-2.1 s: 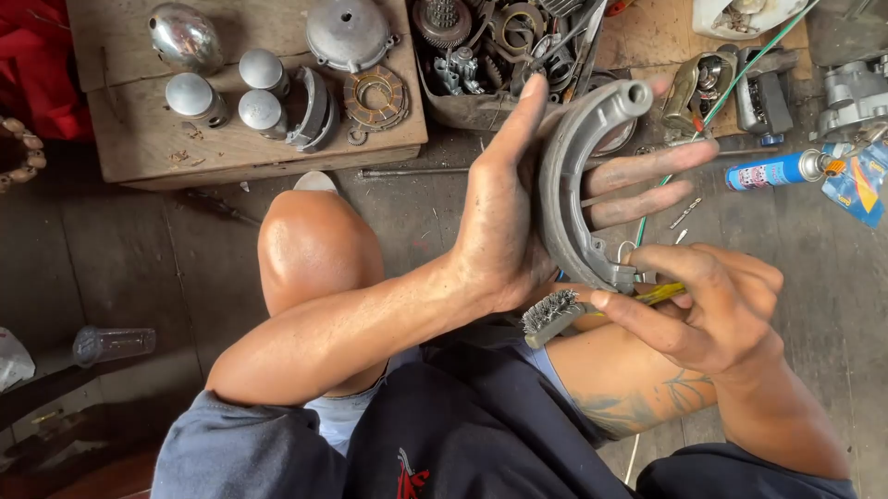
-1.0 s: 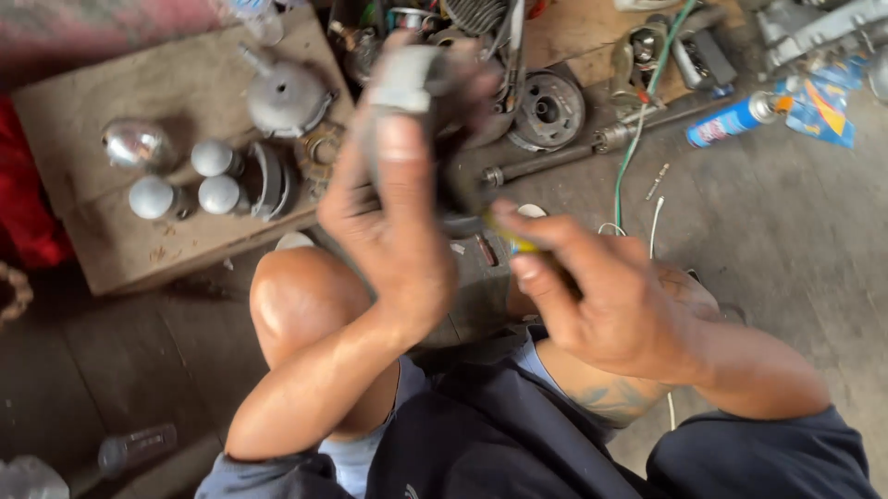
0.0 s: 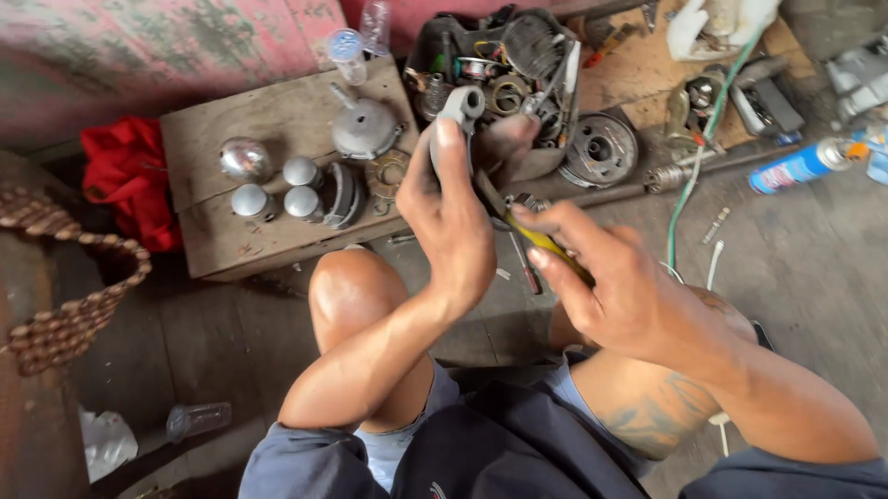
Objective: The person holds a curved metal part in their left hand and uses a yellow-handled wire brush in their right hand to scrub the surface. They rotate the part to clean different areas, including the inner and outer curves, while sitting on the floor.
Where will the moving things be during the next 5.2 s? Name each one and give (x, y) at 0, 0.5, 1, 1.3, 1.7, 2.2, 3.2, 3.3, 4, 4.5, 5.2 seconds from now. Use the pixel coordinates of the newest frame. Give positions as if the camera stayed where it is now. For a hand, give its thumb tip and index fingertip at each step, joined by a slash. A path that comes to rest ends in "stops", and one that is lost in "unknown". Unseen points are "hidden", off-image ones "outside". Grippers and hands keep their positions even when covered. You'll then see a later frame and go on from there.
curved metal brake shoe: (455, 152) (414, 132) (415, 113) (412, 110) (381, 117) (422, 114) (423, 157) (433, 159) (403, 154) (406, 151) (448, 155)
yellow-handled wire brush: (530, 233) (508, 212) (528, 168) (518, 177) (499, 201) (509, 205) (497, 213) (501, 207) (501, 217) (493, 220) (511, 199)
left hand: (442, 127)/(486, 122) (418, 94)/(446, 129) (410, 91)/(425, 54) (403, 99)/(422, 55) (364, 97)/(406, 66) (400, 106)/(441, 75) (409, 145)/(442, 126) (417, 146)/(451, 125) (394, 139)/(438, 142) (375, 136)/(425, 132) (426, 146)/(460, 112)
right hand: (536, 255)/(518, 222) (524, 252)/(500, 192) (546, 194)/(541, 230) (539, 207)/(545, 246) (526, 232)/(542, 267) (531, 227)/(553, 263) (522, 242)/(534, 280) (524, 238)/(533, 276) (528, 239)/(508, 206) (525, 253)/(511, 235) (541, 239)/(533, 209)

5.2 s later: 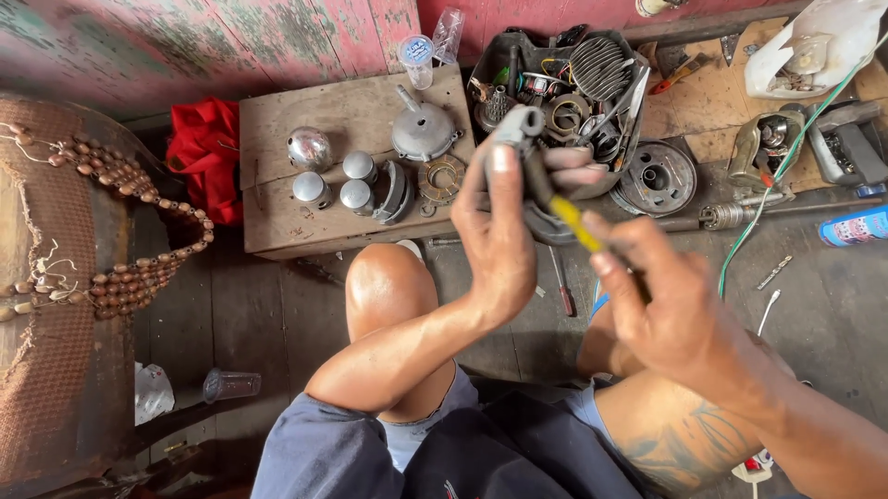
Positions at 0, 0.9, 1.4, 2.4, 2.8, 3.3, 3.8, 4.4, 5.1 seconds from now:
curved metal brake shoe: (520, 169) (523, 173) (526, 178) (525, 180) (537, 176) (544, 189) (546, 183) (508, 179) (457, 174)
yellow-handled wire brush: (572, 219) (579, 221) (590, 245) (610, 257) (608, 252) (614, 255) (603, 255) (712, 273) (711, 283)
left hand: (502, 158)/(537, 129) (502, 147)/(538, 152) (511, 142)/(557, 133) (509, 136)/(557, 118) (516, 132)/(569, 116) (525, 135)/(586, 129) (527, 127)/(593, 208) (489, 127)/(553, 93) (412, 108)/(470, 210)
right hand: (598, 262)/(593, 232) (617, 266)/(593, 228) (635, 281)/(613, 251) (651, 293)/(635, 271) (648, 293)/(636, 267) (650, 291)/(636, 266) (652, 300)/(636, 275) (742, 314)/(738, 266) (739, 313)/(734, 258)

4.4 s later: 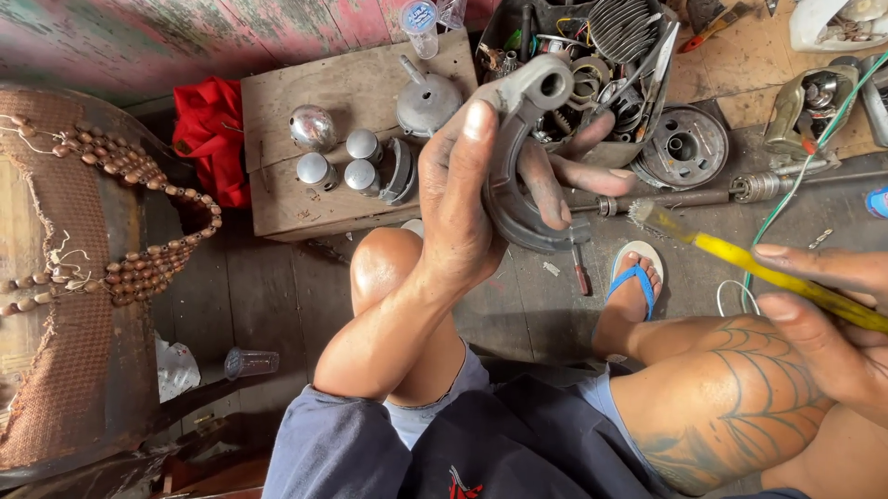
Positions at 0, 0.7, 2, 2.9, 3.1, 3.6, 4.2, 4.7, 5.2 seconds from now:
curved metal brake shoe: (505, 166) (445, 165) (494, 167) (581, 205) (537, 154) (546, 173) (563, 173) (549, 175) (552, 194)
yellow-handled wire brush: (742, 259) (741, 269) (680, 256) (657, 233) (652, 270) (630, 274) (638, 282) (651, 281) (641, 286)
left hand: (479, 110)/(558, 63) (392, 90)/(460, 205) (497, 194)/(539, 115) (618, 232)/(643, 155) (548, 141)/(584, 101) (548, 126)/(589, 143) (559, 109)/(562, 203) (543, 108)/(585, 147) (549, 128)/(604, 112)
right hand: (774, 306)/(773, 252) (772, 304)/(769, 240) (711, 276)/(707, 244) (687, 255)/(687, 230) (686, 291)/(677, 269) (671, 296)/(658, 266) (688, 312)/(669, 276) (694, 310)/(678, 277) (687, 311)/(666, 279)

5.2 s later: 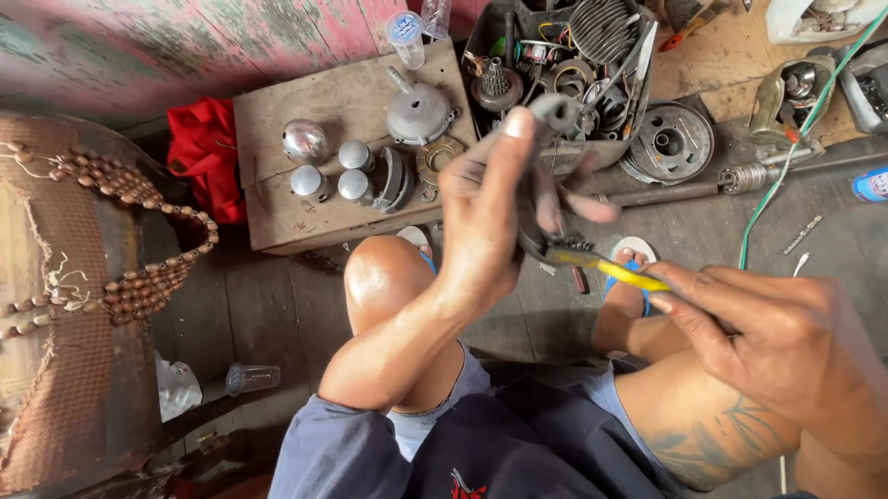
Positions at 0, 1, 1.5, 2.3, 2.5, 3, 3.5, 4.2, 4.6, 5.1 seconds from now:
curved metal brake shoe: (529, 187) (495, 184) (541, 178) (506, 189) (444, 159) (450, 166) (438, 170) (595, 230) (590, 220) (582, 219)
yellow-handled wire brush: (624, 274) (673, 278) (603, 241) (601, 256) (691, 186) (633, 240) (580, 237) (703, 226) (670, 231) (660, 224)
left hand: (520, 122)/(574, 106) (462, 140)/(555, 135) (513, 190)/(563, 119) (487, 231)/(480, 132) (400, 132)/(446, 67) (397, 100)/(451, 90) (395, 112)/(438, 107) (609, 244)/(597, 158) (614, 243)/(577, 150) (562, 261)/(571, 149)
right hand: (670, 297)/(648, 266) (720, 296)/(715, 285) (619, 273)/(640, 293) (625, 277)/(632, 326) (715, 215)/(681, 219) (648, 257)/(646, 263) (591, 252)/(614, 264) (719, 234)/(705, 246) (687, 249)/(702, 269) (680, 243)/(707, 263)

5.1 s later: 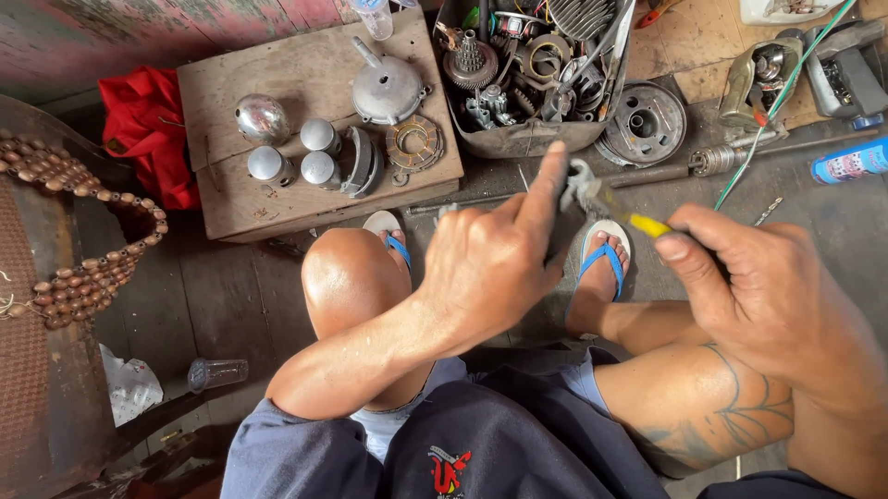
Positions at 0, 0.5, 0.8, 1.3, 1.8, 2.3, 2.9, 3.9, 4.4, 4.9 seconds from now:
yellow-handled wire brush: (647, 225) (649, 229) (652, 221) (644, 218) (647, 218) (643, 228) (646, 243) (649, 246) (653, 245) (643, 246)
left hand: (544, 261)/(555, 145) (581, 253)/(566, 156) (586, 249)/(570, 153) (558, 258)/(569, 147) (564, 256)/(569, 147) (568, 249)/(567, 153) (550, 246)/(557, 147) (552, 233)/(560, 145) (558, 254)/(567, 151) (542, 245)/(555, 148)
right hand: (667, 246)/(692, 265) (667, 248)/(694, 274) (667, 243)/(692, 264) (662, 239)/(690, 266) (664, 240)/(694, 266) (661, 248)/(690, 271) (664, 267)/(692, 283) (665, 268)/(699, 290) (669, 268)/(701, 284) (661, 270)/(692, 287)

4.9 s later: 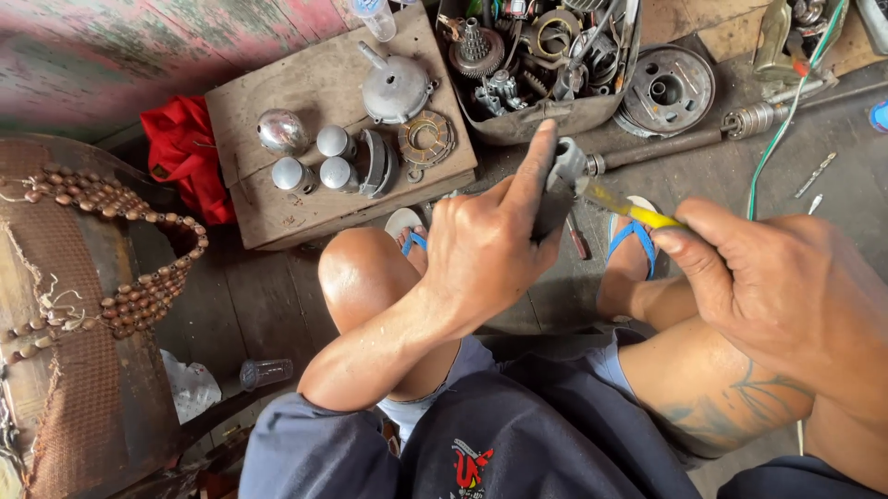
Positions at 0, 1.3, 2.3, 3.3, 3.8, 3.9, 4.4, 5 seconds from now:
curved metal brake shoe: (554, 204) (584, 215) (387, 106) (319, 87) (345, 72) (354, 68) (343, 75) (359, 76)
yellow-handled wire brush: (649, 218) (660, 199) (468, 141) (413, 117) (436, 99) (443, 96) (434, 111) (445, 119)
black smartphone: hidden hidden (864, 321) (856, 322) (849, 315) (855, 317) (861, 314) (790, 230)
left hand: (545, 226)/(543, 126) (591, 238)/(581, 145) (448, 87)/(426, 122) (370, 50)/(375, 89) (396, 25)/(396, 71) (405, 25)/(404, 69) (392, 33)/(390, 81) (411, 45)/(404, 90)
right hand: (669, 241)/(706, 256) (678, 219)/(710, 243) (779, 323)/(798, 315) (851, 329)/outside (834, 320)/outside (822, 331)/outside (827, 333)/outside (751, 246)/(823, 245)

